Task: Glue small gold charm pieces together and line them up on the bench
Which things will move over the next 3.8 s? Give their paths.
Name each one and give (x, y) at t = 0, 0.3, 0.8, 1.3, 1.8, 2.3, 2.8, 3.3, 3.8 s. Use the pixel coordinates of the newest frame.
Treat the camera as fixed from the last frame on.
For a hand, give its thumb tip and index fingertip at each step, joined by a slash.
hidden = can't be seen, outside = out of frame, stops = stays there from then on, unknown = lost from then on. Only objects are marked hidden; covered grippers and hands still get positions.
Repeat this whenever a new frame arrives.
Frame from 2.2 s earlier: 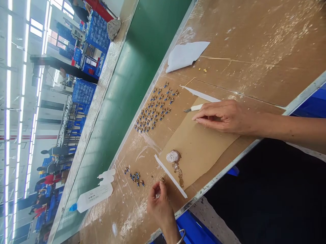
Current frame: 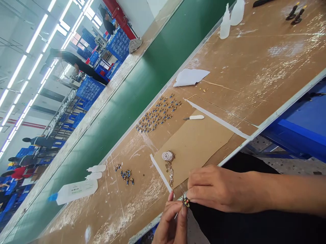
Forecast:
gold and blue charm: (186, 201) (189, 202) (197, 207) hidden hidden hidden hidden hidden hidden
left hand: (184, 209)/(182, 207) (186, 211)/(190, 209) (186, 213)/(198, 218) (159, 181)/(162, 181) (161, 124)/(161, 125) (164, 121)/(164, 125) (137, 170)/(139, 172) (142, 181)/(146, 179) (141, 178)/(144, 179)
right hand: (196, 202)/(197, 207) (197, 201)/(192, 202) (200, 204)/(192, 203) (193, 157)/(184, 157) (191, 134)/(187, 137) (189, 134)/(187, 135) (194, 136)/(189, 137) stops

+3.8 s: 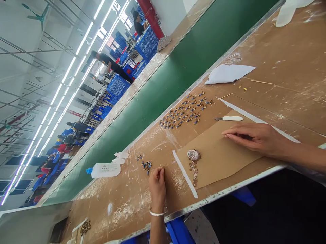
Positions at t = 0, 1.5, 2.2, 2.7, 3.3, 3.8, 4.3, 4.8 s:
gold and blue charm: hidden hidden hidden (164, 169) (189, 150) (192, 148) (192, 148) (166, 173)
left hand: (162, 170)/(165, 171) (154, 180)/(154, 179) (152, 176)/(154, 173) (163, 174)/(162, 171) (188, 152)/(188, 153) (190, 149)/(190, 152) (191, 150)/(191, 153) (167, 176)/(165, 178)

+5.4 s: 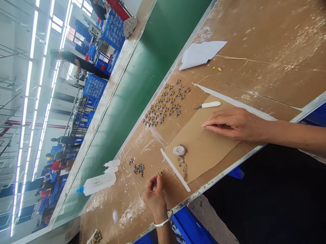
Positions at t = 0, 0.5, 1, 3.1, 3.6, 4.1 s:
gold and blue charm: (160, 174) (160, 173) (161, 172) (225, 214) (221, 212) (218, 209)
left hand: (159, 176)/(159, 178) (160, 175)/(160, 177) (161, 174)/(162, 176) (214, 220)/(231, 225) unknown
right hand: (210, 127)/(205, 130) (210, 127)/(205, 130) (210, 127)/(206, 128) (232, 213)/(226, 214) (222, 201)/(219, 203) (225, 206)/(222, 208)

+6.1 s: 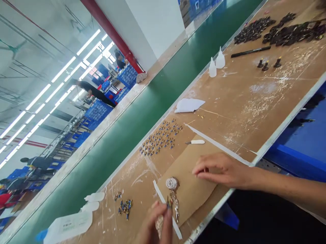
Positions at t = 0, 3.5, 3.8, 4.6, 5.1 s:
left hand: (167, 209)/(164, 206) (147, 207)/(143, 210) (147, 200)/(147, 198) (145, 205)/(148, 202) (162, 210)/(164, 206)
right hand: (199, 176)/(195, 178) (198, 146)/(198, 146) stops

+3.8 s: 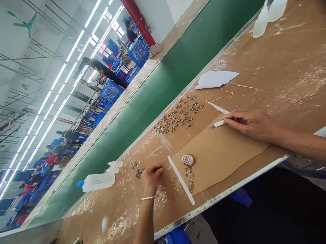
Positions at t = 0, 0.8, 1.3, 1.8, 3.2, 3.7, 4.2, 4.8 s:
tiny bronze charm piece: hidden (178, 174) (178, 175) (177, 174) hidden (171, 184) stops
left hand: (161, 170)/(161, 168) (161, 173)/(162, 171) (176, 179)/(178, 176) (176, 178)/(178, 177) unknown

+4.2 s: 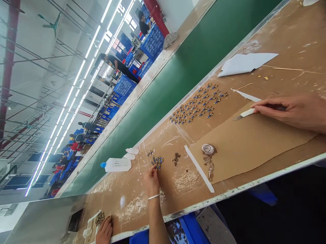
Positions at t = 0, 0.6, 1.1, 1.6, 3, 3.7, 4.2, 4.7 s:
gold and blue charm: hidden (154, 169) (155, 172) (199, 146) (208, 139) hidden hidden hidden
left hand: (105, 221)/(109, 222) (102, 223)/(111, 223) (156, 171)/(156, 172) (198, 150)/(193, 148) (207, 140)/(206, 143) unknown
right hand: (259, 108)/(253, 111) (256, 109)/(252, 111) (260, 103)/(250, 108) (220, 120)/(215, 125) (222, 121)/(219, 125) (223, 122)/(219, 126) stops

